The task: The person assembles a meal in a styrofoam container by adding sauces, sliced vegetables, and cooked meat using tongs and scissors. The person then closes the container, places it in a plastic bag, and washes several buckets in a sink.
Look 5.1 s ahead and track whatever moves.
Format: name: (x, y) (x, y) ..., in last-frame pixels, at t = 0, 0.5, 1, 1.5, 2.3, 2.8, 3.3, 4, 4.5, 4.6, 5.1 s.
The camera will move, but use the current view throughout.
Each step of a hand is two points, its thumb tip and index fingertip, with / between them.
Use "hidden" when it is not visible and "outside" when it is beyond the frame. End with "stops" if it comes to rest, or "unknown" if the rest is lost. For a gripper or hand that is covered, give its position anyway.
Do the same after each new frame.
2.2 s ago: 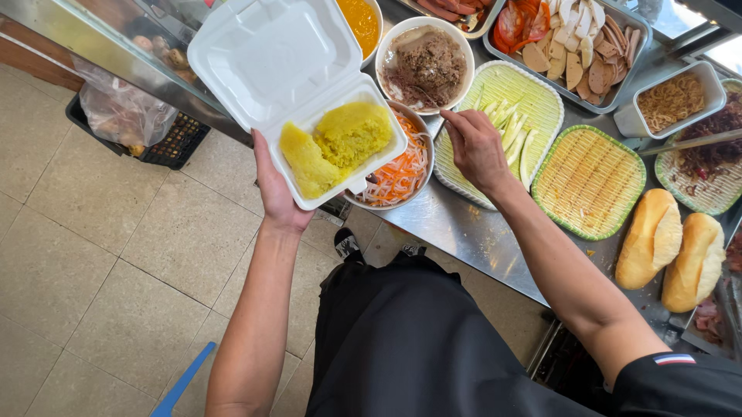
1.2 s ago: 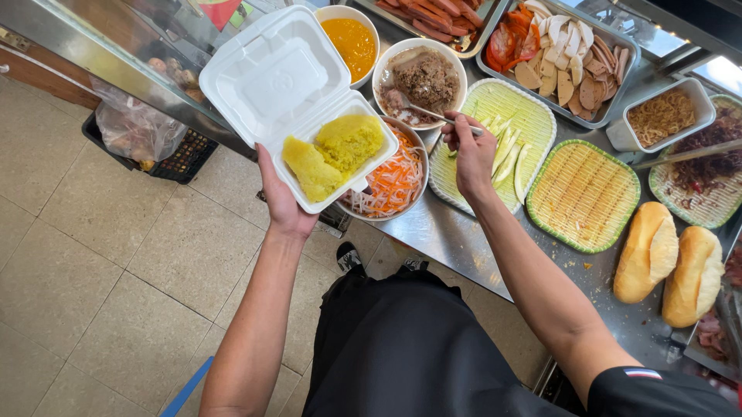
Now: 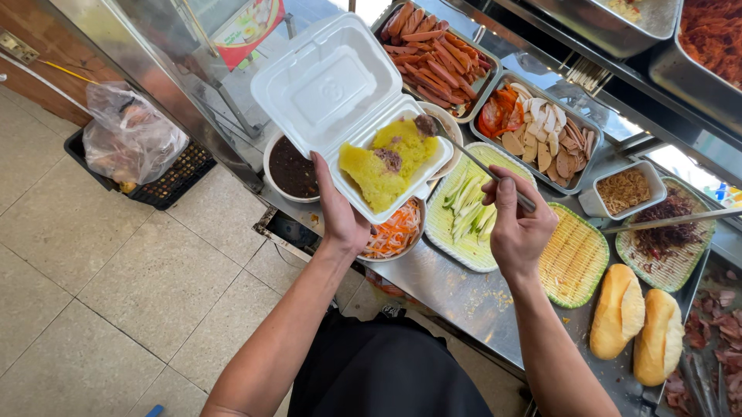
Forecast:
white styrofoam clamshell container: (357, 123) (354, 123) (364, 132) (378, 131) (371, 157) (587, 305) outside outside outside outside outside
metal pâté spoon: (466, 153) (439, 174) (437, 189) (415, 186) (433, 184) (441, 183) stops
left hand: (313, 159)/(346, 134) (304, 148)/(340, 122) (314, 146)/(355, 127) (331, 146)/(375, 131) (309, 165)/(353, 153) (554, 269)/(580, 283) outside outside outside outside outside
right hand: (497, 182)/(489, 169) (480, 218)/(472, 209) (482, 211)/(472, 204) (451, 233)/(444, 221) (440, 186)/(448, 172) outside outside outside outside outside outside

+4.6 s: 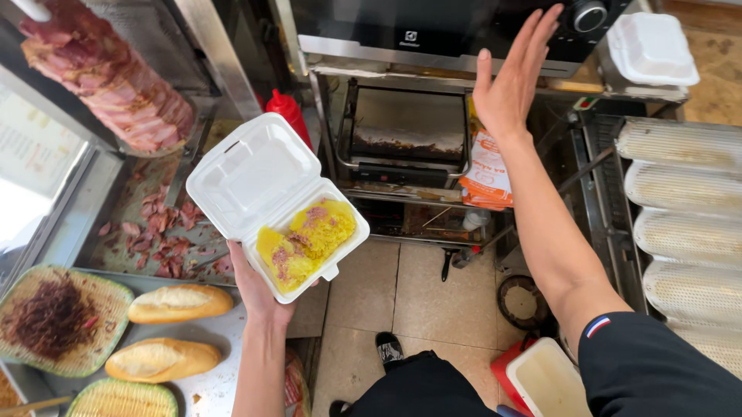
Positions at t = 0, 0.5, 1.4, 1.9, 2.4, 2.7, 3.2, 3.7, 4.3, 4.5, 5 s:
white styrofoam clamshell container: (279, 210) (246, 255) outside outside outside outside (154, 393) (165, 324) (193, 390) (190, 416) outside
black microwave door: (406, 30) (437, 42) hidden hidden hidden hidden hidden hidden hidden hidden hidden
red squeeze bottle: (286, 116) (286, 116) (195, 332) (203, 354) (222, 299) (227, 285) (284, 237) (312, 130) stops
left hand: (227, 236)/(270, 211) (204, 295)/(234, 263) outside outside outside outside outside/(148, 397) (138, 386)/(159, 333) outside/(196, 397) outside outside
right hand: (488, 57)/(541, 16) (341, 136)/(335, 148) outside/(136, 375) outside/(158, 393) (193, 394)/(179, 343) (185, 386)/(170, 332) (242, 295)/(246, 266) (315, 137)/(299, 181) (272, 209)/(266, 200) (278, 223)/(259, 204) (278, 224)/(279, 199)

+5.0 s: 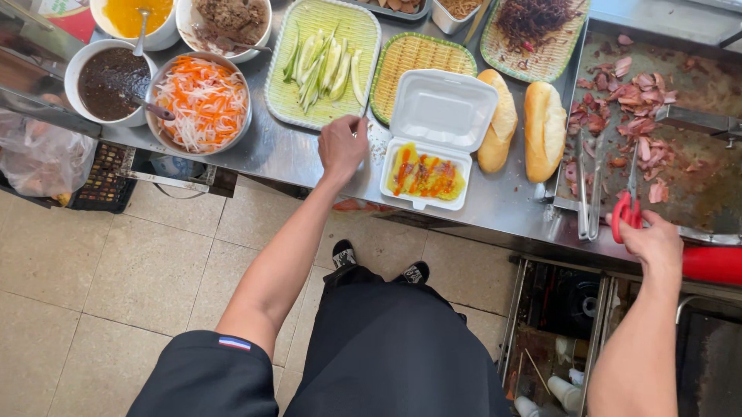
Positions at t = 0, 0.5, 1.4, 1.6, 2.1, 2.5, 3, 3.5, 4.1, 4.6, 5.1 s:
white styrofoam clamshell container: (435, 142) (435, 142) (435, 142) (435, 142) (435, 142) (444, 141) (427, 138) (134, 110) (59, 153) (87, 113) (178, 57)
red-handled scissors: (630, 199) (577, 169) (455, 230) (441, 225) (511, 233) (512, 199) (492, 210) stops
metal tongs: (590, 183) (590, 183) (590, 183) (590, 183) (590, 183) (590, 183) (609, 160) (316, 102) (238, 81) (226, 103) (324, 59)
cucumber strip: hidden (314, 73) (413, 161) (422, 173) (424, 173) (424, 173) (424, 173) (184, 146) (123, 178) (144, 147) (217, 98)
bunch of shredded carrot and radish: hidden hidden hidden hidden hidden hidden hidden hidden (128, 97) (92, 127) (198, 62)
left hand: (364, 117)/(360, 125) (326, 84)/(322, 78) (399, 157)/(399, 158) (410, 164)/(407, 165) (382, 154)/(376, 160) (399, 141)/(405, 163) (380, 136)/(407, 150) (95, 158)/(143, 121) (39, 204)/(79, 166) (71, 166)/(114, 126) (148, 107)/(188, 74)
right hand: (609, 221)/(638, 221) (556, 193)/(575, 172) (460, 234)/(437, 240) (448, 228)/(425, 237) (496, 254)/(514, 238) (506, 209)/(522, 199) (590, 187)/(609, 190) (308, 127)/(306, 98) (221, 100)/(215, 80) (202, 126)/(186, 95) (319, 77)/(309, 41)

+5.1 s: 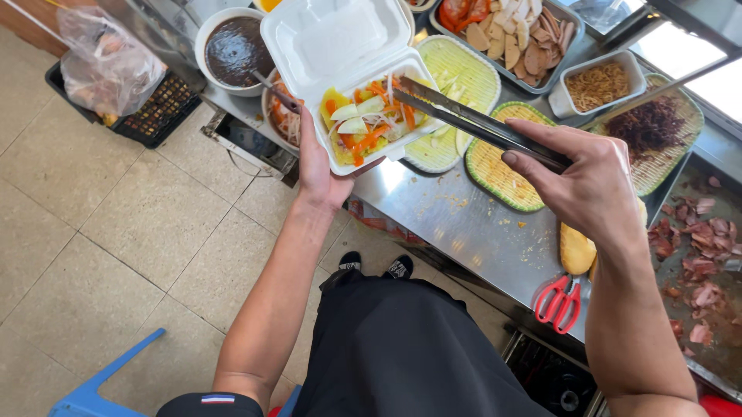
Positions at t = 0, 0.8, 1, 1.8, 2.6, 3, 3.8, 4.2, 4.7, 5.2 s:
white styrofoam clamshell container: (354, 75) (434, 34) (417, 19) outside outside outside outside (402, 18) outside outside
metal tongs: (481, 124) (551, 55) (559, 43) (448, 8) outside outside outside (519, 24) outside outside
cucumber strip: (355, 115) (418, 82) (407, 70) (349, 39) (286, 28) (286, 24) (311, 30) (381, 71) (327, 51) (342, 48)
bunch of shredded carrot and radish: (392, 98) (456, 72) (445, 58) (393, 23) outside outside (353, 3) (432, 51) (376, 28) (388, 26)
pale pork roll slice: hidden hidden (545, 19) (372, 33) (308, 20) (308, 19) (334, 28) (405, 74) (351, 52) (365, 51)
left hand: (302, 108)/(344, 87) (382, 58)/(422, 52) (370, 43)/(407, 37) (304, 19)/(341, 6) (232, 5)/outside outside outside (347, 31)/(380, 25) (285, 14)/(321, 9) (300, 12)/(337, 10)
right hand: (505, 158)/(509, 122) (551, 84)/(569, 67) (557, 70)/(571, 59) (471, 66)/(483, 36) outside outside outside (532, 58)/(538, 51) outside outside

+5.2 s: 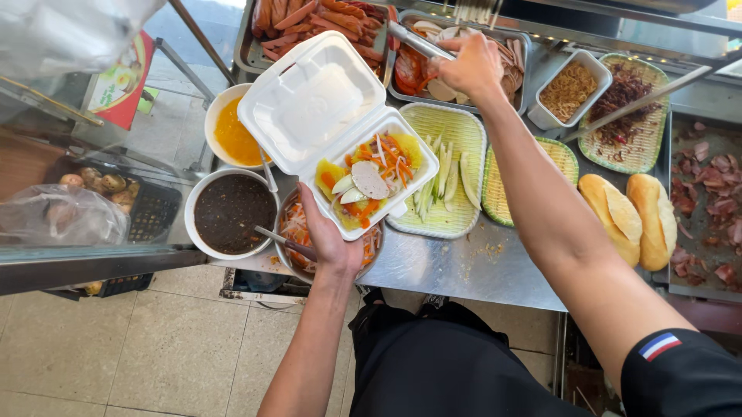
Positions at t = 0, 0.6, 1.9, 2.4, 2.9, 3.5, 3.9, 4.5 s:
white styrofoam clamshell container: (339, 139) (526, 221) (538, 234) stops
red-handled scissors: (617, 299) (617, 299) (617, 299) (617, 299) (636, 334) (574, 319) (584, 334) (602, 320)
metal tongs: (424, 44) (668, 214) (667, 261) (717, 269) stops
cucumber strip: (347, 189) (509, 255) (525, 266) stops
bunch of shredded carrot and radish: (387, 156) (552, 258) (563, 275) (563, 275) (563, 275) hidden hidden hidden
pale pork roll slice: (369, 180) (521, 261) (532, 271) stops
red sausage strips: (393, 28) (626, 168) (560, 256) (555, 251) (552, 242) (553, 261) (548, 255) (555, 259)
left hand: (301, 186)/(329, 158) (490, 228)/(505, 228) (547, 243)/(542, 240) (538, 245)/(536, 238) (533, 239)/(530, 231) (538, 256)/(535, 252) (536, 247)/(535, 244) (536, 247)/(525, 234)
right hand: (436, 63)/(440, 43) (687, 242)/(682, 222) (695, 297)/(691, 271) (643, 295)/(648, 287) (639, 347)/(623, 341) (590, 330)/(557, 330) (602, 343)/(564, 343) (603, 331)/(578, 321)

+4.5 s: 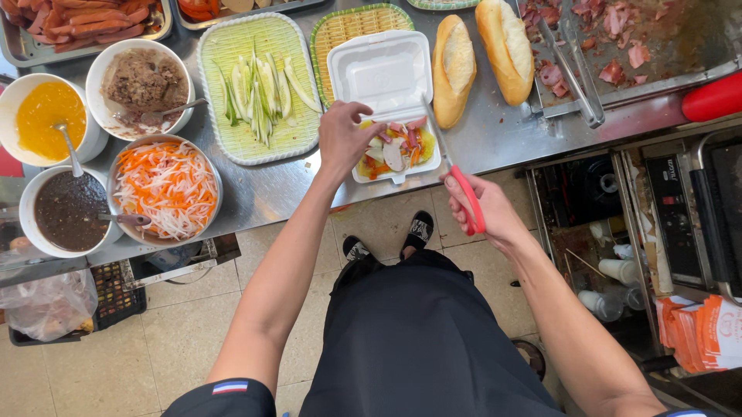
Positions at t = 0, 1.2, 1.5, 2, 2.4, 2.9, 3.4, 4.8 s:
white styrofoam clamshell container: (385, 111) (309, 83) (373, 69) (516, 31) (540, 27) (542, 21) (532, 13) (546, 9)
red-handled scissors: (453, 171) (402, 115) (415, 95) stops
metal tongs: (572, 70) (572, 70) (575, 68) (671, 50) (676, 56) (638, 79) (662, 62) (698, 53)
cucumber strip: (376, 149) (301, 136) (359, 119) (504, 80) (531, 65) (535, 57) (523, 52) (530, 52)
bunch of shredded carrot and radish: hidden (347, 121) (414, 109) (564, 76) (589, 65) (583, 60) (577, 55) (586, 56)
pale pork roll slice: (393, 154) (331, 138) (387, 123) (521, 89) (545, 76) (550, 75) (539, 71) (545, 74)
red sausage strips: (403, 130) (332, 102) (394, 86) (542, 50) (568, 40) (567, 31) (555, 28) (557, 26)
bunch of grilled meat shavings: hidden hidden hidden (653, 7) (666, 0) (597, 20) (544, 45) (552, 44)
left hand: (378, 125)/(365, 117) (261, 123)/(300, 106) (321, 102)/(361, 86) (475, 55)/(503, 50) (503, 39)/(527, 39) (504, 36)/(531, 40) (494, 34)/(519, 36) (502, 28)/(527, 29)
right hand: (447, 182)/(441, 182) (391, 120)/(408, 101) (555, 76)/(574, 67) (676, 76)/(700, 56) (690, 79)/(706, 60) (673, 112)/(688, 76) (674, 83)/(692, 62) (738, 75)/outside

